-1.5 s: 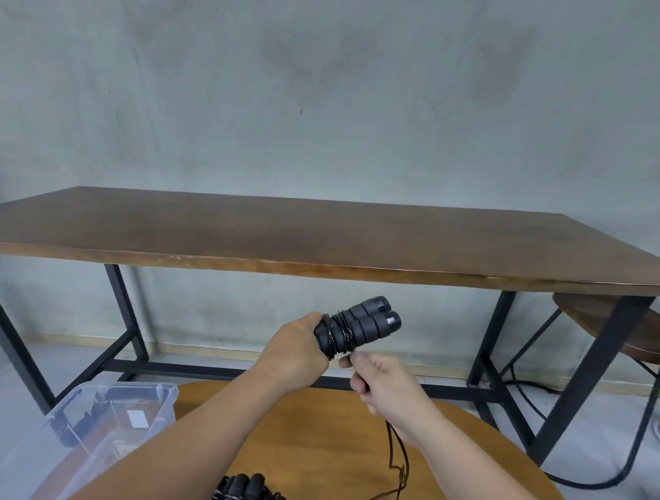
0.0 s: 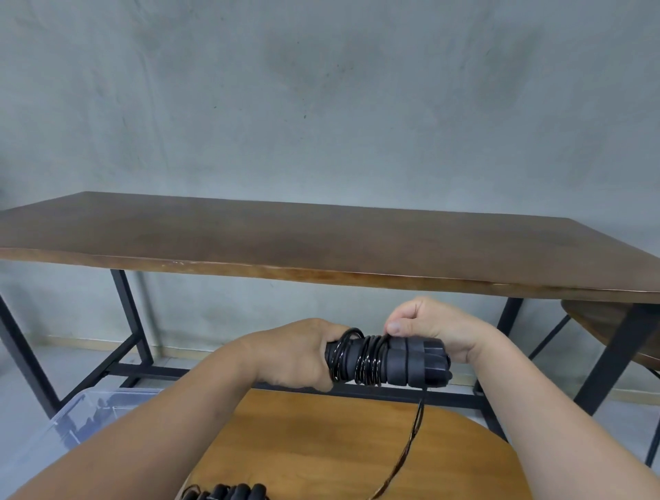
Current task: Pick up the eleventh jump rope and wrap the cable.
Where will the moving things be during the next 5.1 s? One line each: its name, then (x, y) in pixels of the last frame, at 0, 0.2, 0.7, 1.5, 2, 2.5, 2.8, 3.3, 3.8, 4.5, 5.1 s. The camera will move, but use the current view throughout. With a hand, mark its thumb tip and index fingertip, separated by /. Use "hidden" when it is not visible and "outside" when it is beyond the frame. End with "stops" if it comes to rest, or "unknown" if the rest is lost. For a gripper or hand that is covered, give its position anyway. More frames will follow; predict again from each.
black wrapped jump rope: (369, 360) (368, 347) (364, 336) (356, 350) (363, 373) (365, 393) (362, 363) (357, 349) (349, 341) (352, 376) (348, 395)
left hand: (328, 381)/(338, 365) (328, 377)/(336, 355) (334, 366)/(339, 349) (318, 366)/(328, 352) (317, 372)/(335, 363) (326, 391)/(343, 392) (325, 383)/(331, 371) (327, 382)/(331, 362) (315, 357)/(327, 350) (314, 375)/(336, 361) (304, 408)/(315, 394)
right hand: (378, 334)/(383, 342) (383, 317)/(382, 330) (382, 337)/(370, 342) (369, 376)/(377, 397) (382, 380)/(393, 379) (381, 370)/(387, 364) (382, 332)/(384, 342) (380, 349)/(380, 355) (368, 360)/(369, 387) (372, 379)/(381, 377) (373, 362)/(379, 363)

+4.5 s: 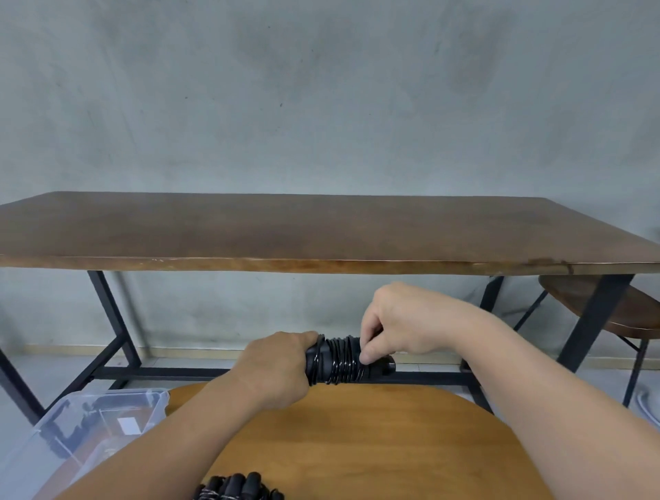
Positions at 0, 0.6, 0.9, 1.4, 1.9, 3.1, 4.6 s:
black wrapped jump rope: (336, 360) (333, 378) (327, 349) (320, 330) (316, 352) (318, 353) (338, 369)
left hand: (299, 362)/(321, 347) (291, 394)/(301, 380) (292, 380)/(299, 360) (287, 352)/(296, 342) (277, 360)/(293, 344) (289, 396)/(293, 373) (354, 376)/(349, 352)
right hand: (356, 361)/(365, 359) (356, 344)/(362, 346) (348, 316)/(358, 332) (346, 345)/(327, 354) (353, 373)/(359, 385) (347, 334)/(345, 337) (334, 352)/(338, 372)

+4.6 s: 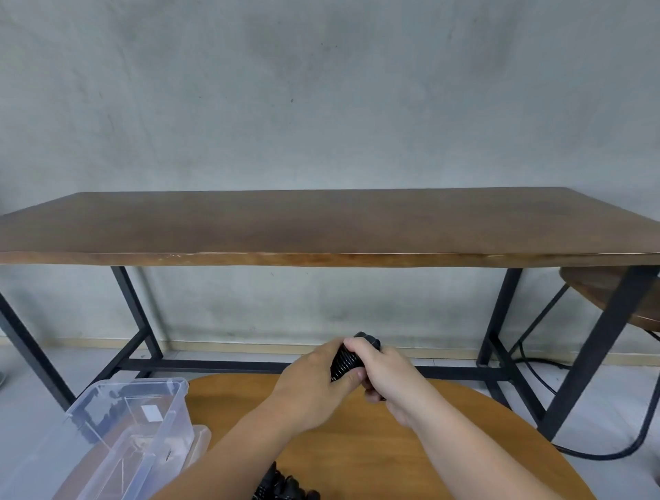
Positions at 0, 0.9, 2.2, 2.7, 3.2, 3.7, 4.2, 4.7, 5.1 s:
black wrapped jump rope: (349, 359) (332, 385) (330, 388) (319, 382) (317, 377) (310, 373) (320, 378) (318, 379) (324, 382)
left hand: (364, 366)/(359, 342) (346, 351)/(350, 360) (347, 355)/(349, 355) (337, 352)/(341, 351) (338, 350)/(336, 343) (327, 345)/(330, 339) (338, 355)/(335, 344) (334, 350)/(334, 344) (342, 355)/(339, 346)
right hand: (344, 342)/(348, 362) (368, 361)/(375, 340) (379, 353)/(364, 346) (346, 339)/(342, 344) (355, 331)/(344, 336) (344, 327)/(332, 324) (349, 344)/(348, 347) (346, 340)/(347, 335) (355, 339)/(349, 346)

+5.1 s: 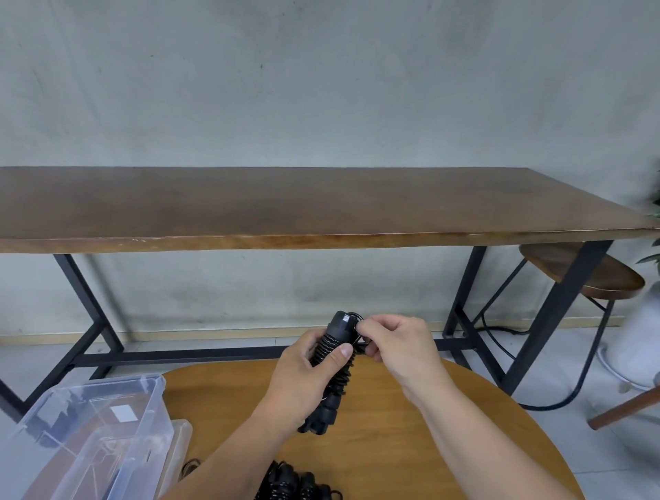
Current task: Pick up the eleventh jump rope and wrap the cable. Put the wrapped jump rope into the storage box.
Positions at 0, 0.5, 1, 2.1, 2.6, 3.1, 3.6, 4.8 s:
black wrapped jump rope: (330, 371) (332, 370) (332, 372) (325, 357) (317, 342) (309, 344) (323, 339) (294, 386)
left hand: (348, 343)/(343, 333) (352, 343)/(346, 333) (351, 344)/(345, 334) (343, 338)/(331, 326) (332, 337)/(316, 320) (322, 323)/(311, 318) (335, 357)/(319, 314) (248, 381)/(259, 383)
right hand: (359, 325)/(354, 332) (354, 327)/(356, 319) (360, 324)/(361, 306) (339, 316)/(340, 326) (342, 337)/(342, 339) (348, 345)/(346, 340) (343, 320)/(337, 342) (318, 365)/(314, 363)

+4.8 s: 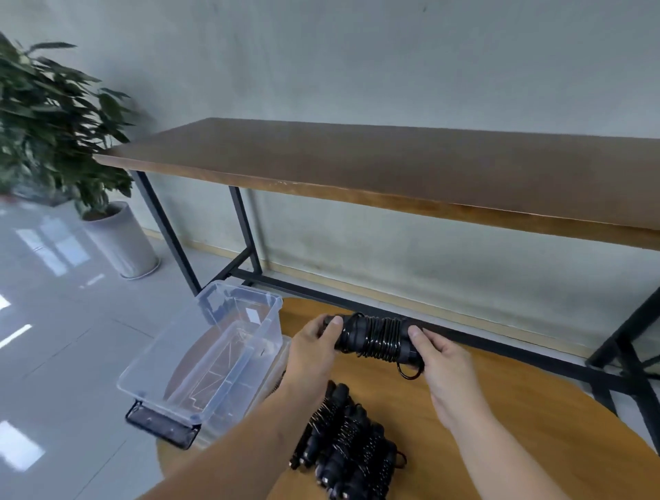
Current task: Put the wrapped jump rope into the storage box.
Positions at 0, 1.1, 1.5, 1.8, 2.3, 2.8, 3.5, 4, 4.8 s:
black wrapped jump rope: (378, 338) (202, 312) (216, 315) (230, 327) (245, 332) stops
black wrapped jump rope: (344, 443) (344, 443) (344, 443) (344, 443) (344, 443) (344, 443) (344, 443) (344, 443) (330, 416)
left hand: (339, 319)/(348, 324) (178, 298)/(187, 301) (190, 320)/(202, 316) (209, 331)/(215, 326) (230, 335)/(231, 334) (229, 340)/(239, 329) (237, 297)/(238, 309) (298, 333)/(296, 348) (299, 435)/(297, 436)
right hand: (408, 329)/(404, 326) (232, 315)/(228, 310) (229, 324)/(232, 318) (235, 337)/(249, 335) (249, 340)/(266, 338) (251, 338)/(262, 336) (243, 292)/(233, 298) (315, 317)/(306, 323) (321, 380)/(325, 372)

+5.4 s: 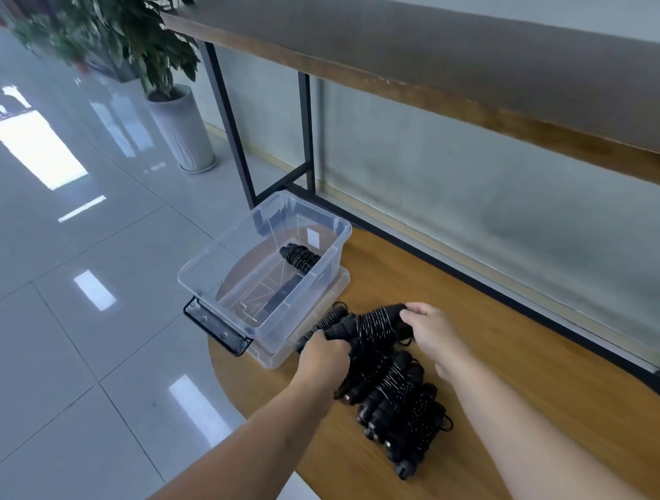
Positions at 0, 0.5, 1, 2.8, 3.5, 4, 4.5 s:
black wrapped jump rope: (369, 327) (287, 239) (295, 265) (283, 256) (286, 271) stops
black wrapped jump rope: (354, 349) (354, 349) (354, 349) (354, 349) (354, 349) (352, 344) (356, 332)
left hand: (341, 345)/(342, 339) (241, 233)/(253, 231) (261, 240)/(266, 245) (273, 246)/(274, 252) (351, 298)/(354, 307) unknown
right hand: (402, 309)/(401, 303) (294, 244)/(300, 232) (287, 262)/(298, 264) (289, 250)/(295, 255) (392, 282)/(382, 292) (365, 313)/(369, 308) (372, 306)/(372, 307)

